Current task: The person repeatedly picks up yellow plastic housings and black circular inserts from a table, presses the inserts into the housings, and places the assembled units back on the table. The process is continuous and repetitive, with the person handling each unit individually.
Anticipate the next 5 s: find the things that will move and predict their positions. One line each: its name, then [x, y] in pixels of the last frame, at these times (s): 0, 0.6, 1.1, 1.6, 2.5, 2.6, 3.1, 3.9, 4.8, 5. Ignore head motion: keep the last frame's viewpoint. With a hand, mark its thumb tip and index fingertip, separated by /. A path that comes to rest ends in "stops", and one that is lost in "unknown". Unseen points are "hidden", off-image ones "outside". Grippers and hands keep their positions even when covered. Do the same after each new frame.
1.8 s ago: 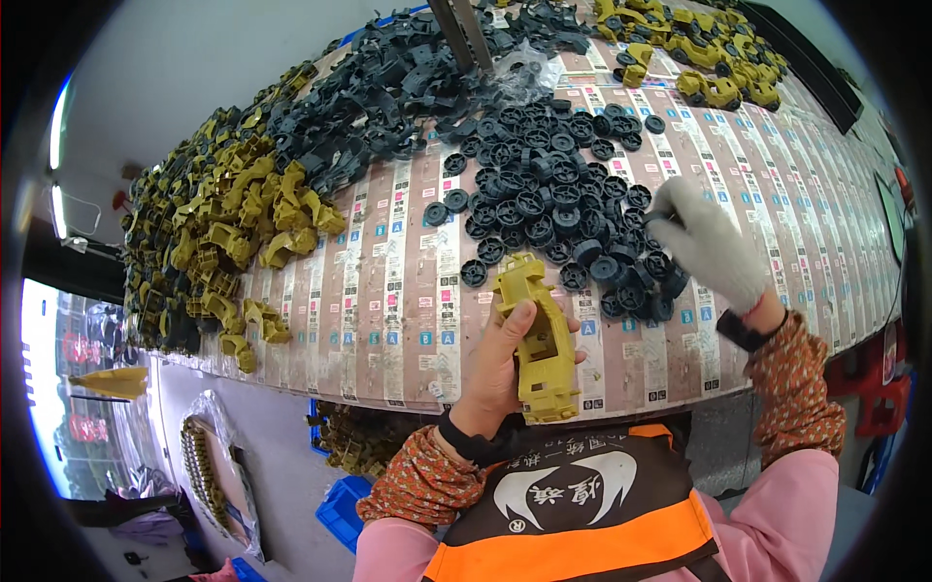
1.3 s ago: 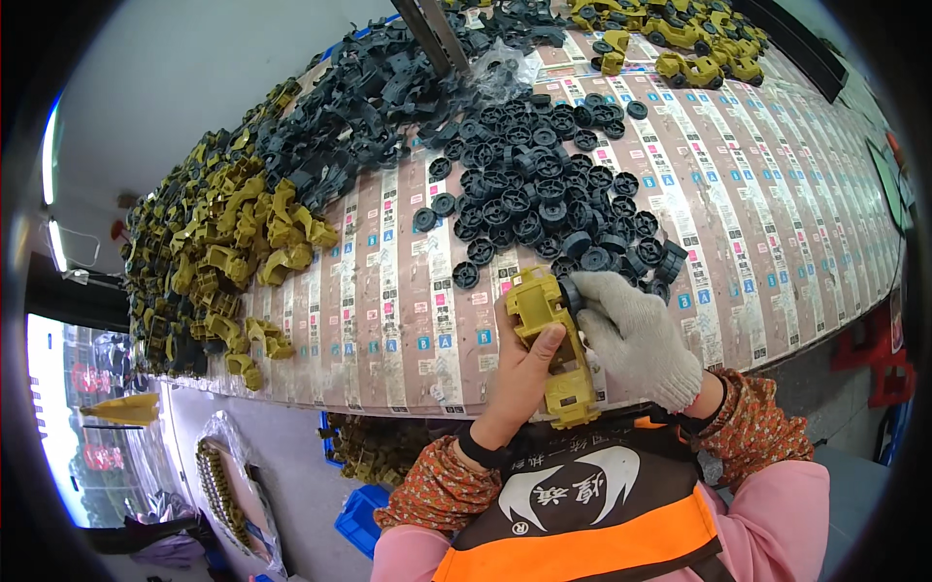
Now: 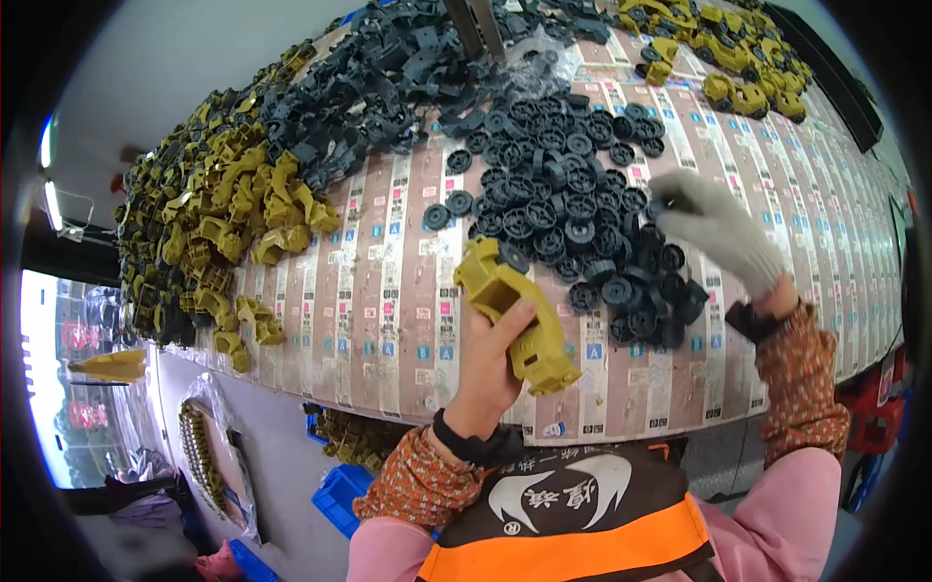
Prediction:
yellow plastic housing: [517, 316] [533, 336] [544, 344] [585, 361] [559, 375] [557, 380] [564, 374] [594, 385] [566, 372] [563, 368]
black wheel insert: [514, 256] [540, 275] hidden hidden hidden hidden hidden hidden hidden hidden
black wheel insert: [657, 210] [595, 374] [597, 379] hidden hidden hidden hidden hidden hidden hidden
black wheel insert: hidden hidden hidden hidden [693, 301] [715, 293] [733, 310] [636, 347] [576, 301] [562, 293]
black wheel insert: hidden hidden hidden hidden hidden hidden [686, 309] [686, 309] [697, 316] [653, 362]
left hand: [524, 305]/[511, 281] [550, 319]/[529, 290] [579, 348]/[518, 293] [609, 385]/[584, 307] [559, 357]/[557, 324] [565, 364]/[557, 332] [562, 343]/[568, 326] [616, 394]/[581, 316] [557, 337]/[569, 327] [546, 331]/[567, 324]
right hand: [665, 219]/[657, 200] [606, 387]/[596, 347] [608, 406]/[603, 357] [639, 389]/[640, 332] [715, 299]/[705, 280] [718, 294]/[712, 273] [733, 323]/[733, 292] [639, 370]/[638, 330] [703, 327]/[709, 315] [656, 373]/[662, 348]

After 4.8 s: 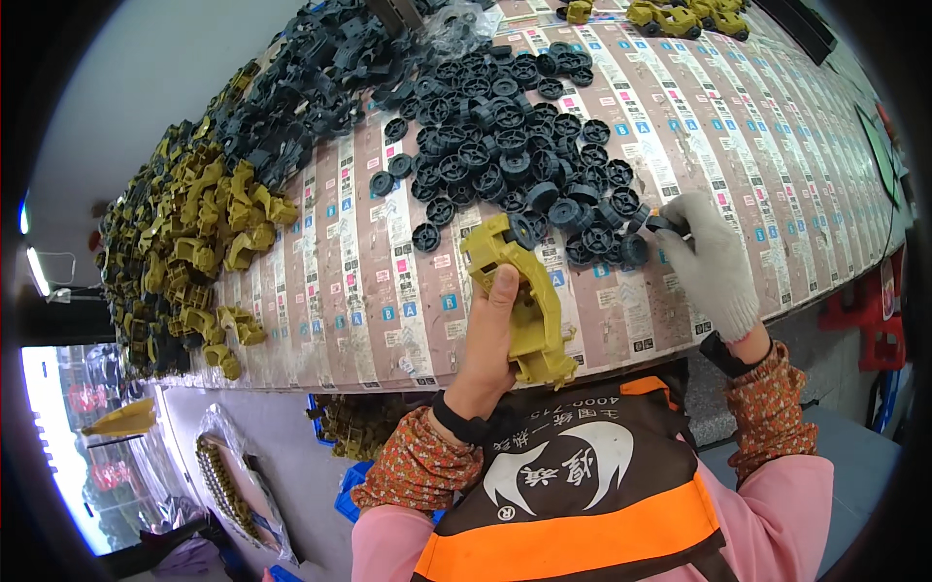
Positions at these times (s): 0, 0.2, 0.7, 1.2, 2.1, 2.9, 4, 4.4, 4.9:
yellow plastic housing: [524, 303] [519, 297] [518, 296] [532, 282] [732, 57] stops
yellow plastic housing: [275, 207] [275, 207] [275, 207] [275, 207] [278, 200] [402, 298] [489, 324] [525, 322] [512, 308]
black wheel insert: [657, 226] [615, 276] [576, 317] hidden hidden hidden hidden hidden hidden
black wheel insert: hidden hidden hidden hidden hidden [598, 147] [525, 261] [528, 256] [531, 251]
left hand: [506, 266]/[523, 260] [493, 262]/[520, 258] [505, 269]/[500, 252] [550, 276]/[474, 234] [304, 199]/[285, 215] [415, 325]/[379, 290] [505, 298]/[480, 264] [552, 321]/[517, 268] [520, 272]/[500, 248]
right hand: [666, 236]/[669, 223] [621, 286]/[621, 259] [591, 337]/[579, 297] [574, 371]/[572, 297] [656, 100]/[651, 80] [595, 154]/[610, 143] [535, 279]/[530, 240] [571, 308]/[558, 274] [633, 174]/[630, 159]

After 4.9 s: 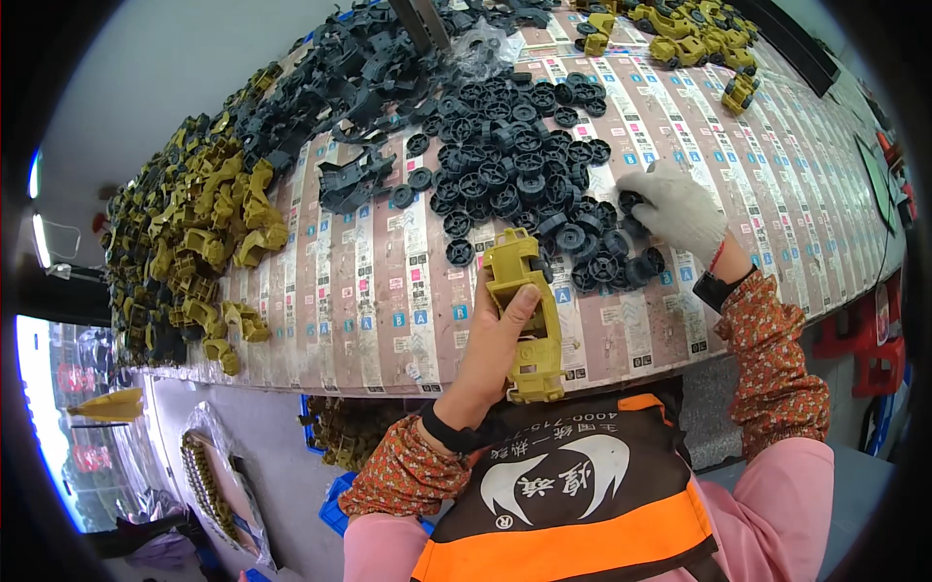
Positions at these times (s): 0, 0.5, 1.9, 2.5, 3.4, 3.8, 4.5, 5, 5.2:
yellow plastic housing: [526, 316] [515, 306] [555, 307] [567, 314] [566, 345] [574, 345] [557, 330] [535, 307] [531, 306]
black wheel insert: [542, 268] [513, 250] hidden [499, 303] [530, 304] [543, 304] hidden hidden hidden
black wheel insert: [633, 202] [581, 283] [587, 351] [584, 370] hidden hidden hidden hidden hidden
black wheel insert: hidden hidden hidden hidden [613, 278] [605, 300] [576, 276] [534, 246] [526, 245]
black wheel insert: hidden hidden hidden hidden [635, 235] [635, 235] [640, 238] [594, 323] [589, 330]
left hand: [531, 286]/[511, 264] [514, 282]/[504, 265] [577, 316]/[526, 252] [535, 307]/[520, 250] [562, 308]/[549, 271] [590, 330]/[554, 273] [563, 296]/[534, 244] [533, 273]/[487, 234] [532, 273]/[478, 234]
right hand: [640, 201]/[638, 187] [590, 295]/[586, 264] [607, 355]/[591, 318] [615, 353]/[608, 339] [615, 292]/[610, 259] [610, 316]/[605, 275] [648, 235]/[638, 217] [596, 337]/[590, 307] [592, 346]/[586, 313]

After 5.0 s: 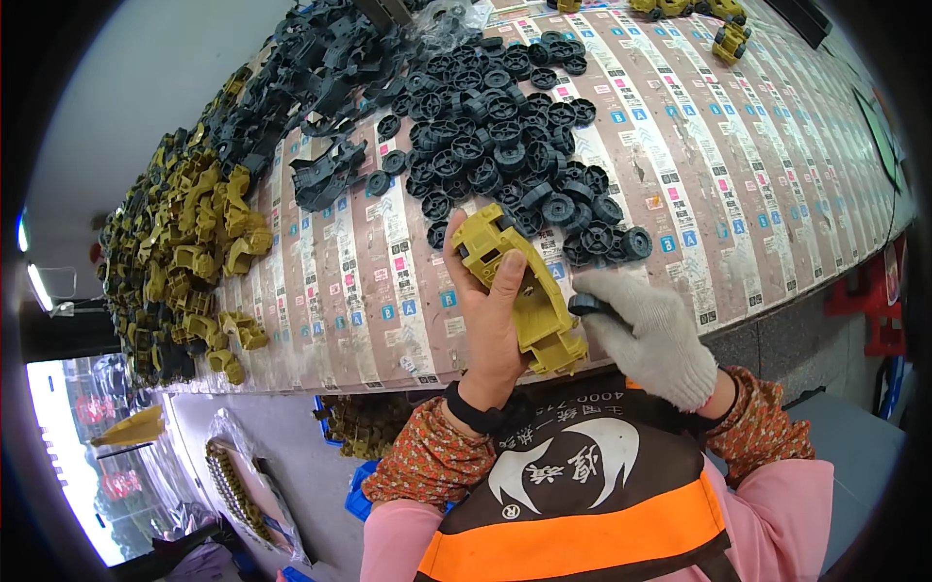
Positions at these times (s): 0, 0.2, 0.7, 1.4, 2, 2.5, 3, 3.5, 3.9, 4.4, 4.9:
yellow plastic housing: [521, 291] [518, 290] [519, 291] [643, 116] [681, 45] stops
yellow plastic housing: hidden hidden hidden hidden [238, 209] [208, 222] [249, 206] [275, 184] [360, 272] [509, 324] [536, 331]
yellow plastic housing: [246, 249] [246, 249] [246, 249] [246, 249] [246, 249] [246, 249] [309, 247] [344, 243] [334, 255] stops
black wheel insert: [517, 223] [508, 222] [510, 224] [596, 66] hidden hidden hidden hidden hidden hidden hidden
black wheel insert: [588, 304] [583, 311] [579, 312] [637, 169] hidden hidden hidden hidden hidden hidden hidden
dark grey plastic shell pieces: [329, 173] [329, 173] [329, 173] [329, 173] [332, 144] [348, 107] hidden hidden hidden hidden hidden
black wheel insert: hidden hidden hidden hidden hidden hidden hidden hidden [602, 200] [533, 265] [560, 290]
left hand: [517, 253]/[466, 214] [516, 253]/[456, 215] [526, 261]/[450, 218] [499, 176]/[471, 135] [340, 164]/[316, 153] [248, 172]/[224, 165] [261, 234]/[270, 216] [274, 198]/[280, 176] [322, 255]/[369, 223] [494, 302]/[499, 277] [557, 332]/[515, 275]
right hand: [594, 317]/[585, 284] [590, 327]/[581, 290] [598, 330]/[581, 291] [651, 153]/[648, 141] [681, 104]/[679, 80] [728, 151]/[724, 124] [707, 181]/[699, 157] [639, 226]/[629, 203] [622, 205]/[600, 185] [548, 283]/[530, 234] [572, 312]/[561, 265]

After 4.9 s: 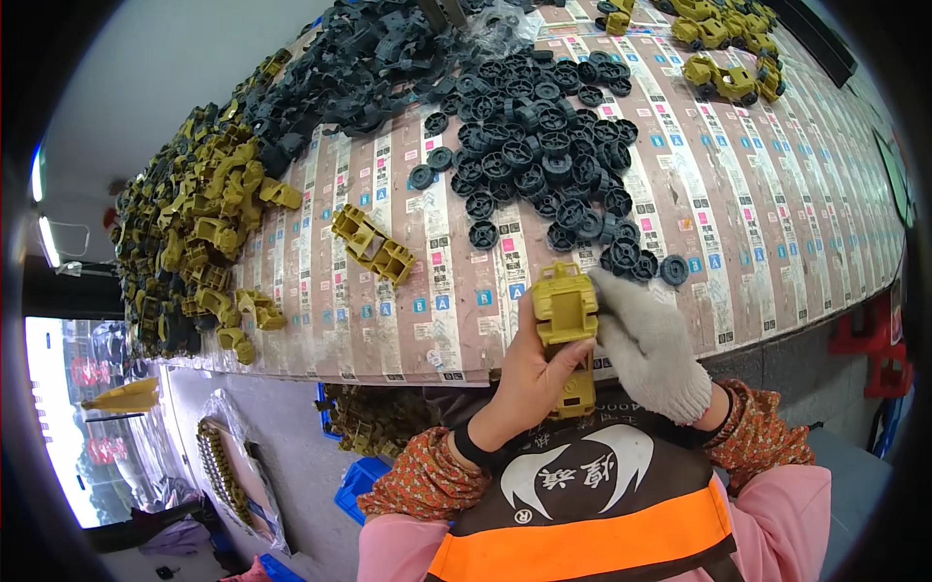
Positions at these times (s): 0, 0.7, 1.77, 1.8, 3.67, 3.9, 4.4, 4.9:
yellow plastic housing: [566, 338] [546, 322] [577, 275] [581, 274] [566, 352] [567, 348] [583, 352] [542, 341]
black wheel insert: [597, 298] [556, 268] hidden hidden hidden hidden [563, 313] hidden
black wheel insert: hidden hidden hidden hidden [598, 285] [597, 292] [619, 315] [548, 277]
left hand: [589, 339]/[552, 281] [536, 287]/[548, 283] [606, 293]/[554, 239] [619, 296]/[563, 231] [575, 321]/[543, 268] [584, 329]/[543, 270] [606, 347]/[577, 274] [550, 318]/[513, 265]
right hand: [606, 320]/[600, 275] [674, 283]/[674, 248] [634, 353]/[619, 310] [638, 352]/[624, 309] [605, 298]/[601, 265] [604, 311]/[600, 275] [631, 316]/[611, 287] [650, 228]/[645, 202]

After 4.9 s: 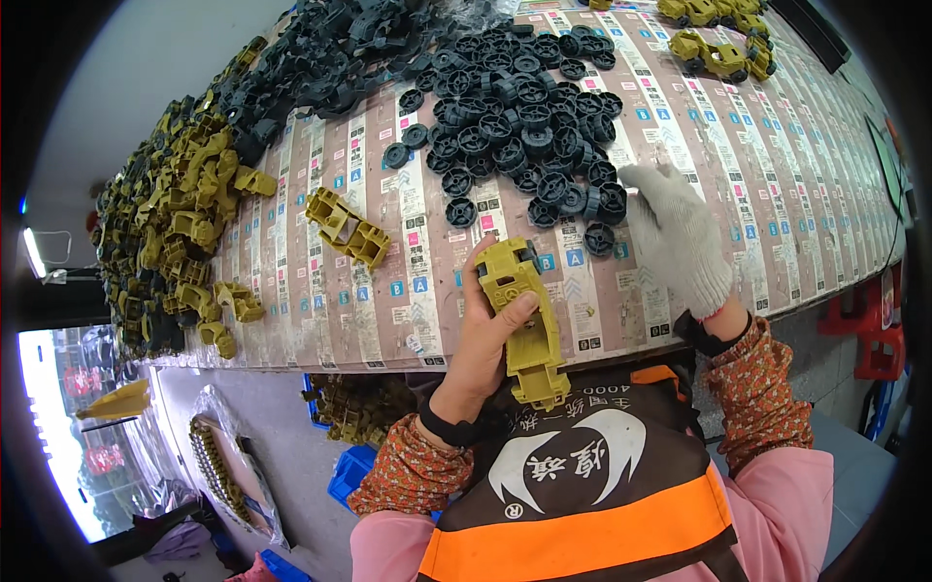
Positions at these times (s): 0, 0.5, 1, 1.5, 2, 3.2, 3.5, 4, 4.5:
yellow plastic housing: [524, 323] [514, 311] [505, 299] [530, 264] [695, 36] [727, 63] stops
yellow plastic housing: [348, 227] [348, 227] [348, 227] [348, 227] [348, 229] [510, 304] [527, 303] [535, 301] [567, 319]
black wheel insert: [530, 255] [512, 239] [495, 232] hidden hidden hidden hidden hidden hidden
black wheel insert: hidden [623, 213] [569, 318] hidden hidden hidden hidden hidden hidden
black wheel insert: hidden hidden hidden hidden hidden [572, 216] [555, 238] [559, 247] [599, 278]
left hand: [533, 298]/[493, 243] [517, 278]/[475, 234] [515, 269]/[444, 228] [575, 265]/[466, 207] [363, 211]/[297, 200] [506, 270]/[517, 248] [525, 279]/[523, 249] [545, 287]/[512, 244] [582, 315]/[557, 263]
right hand: [637, 202]/[631, 175] [618, 236]/[622, 211] [583, 336]/[568, 299] [562, 360]/[578, 271] [714, 20]/[701, 29] [582, 223]/[580, 204] [562, 251]/[555, 220] [573, 265]/[568, 228] [605, 292]/[604, 275]

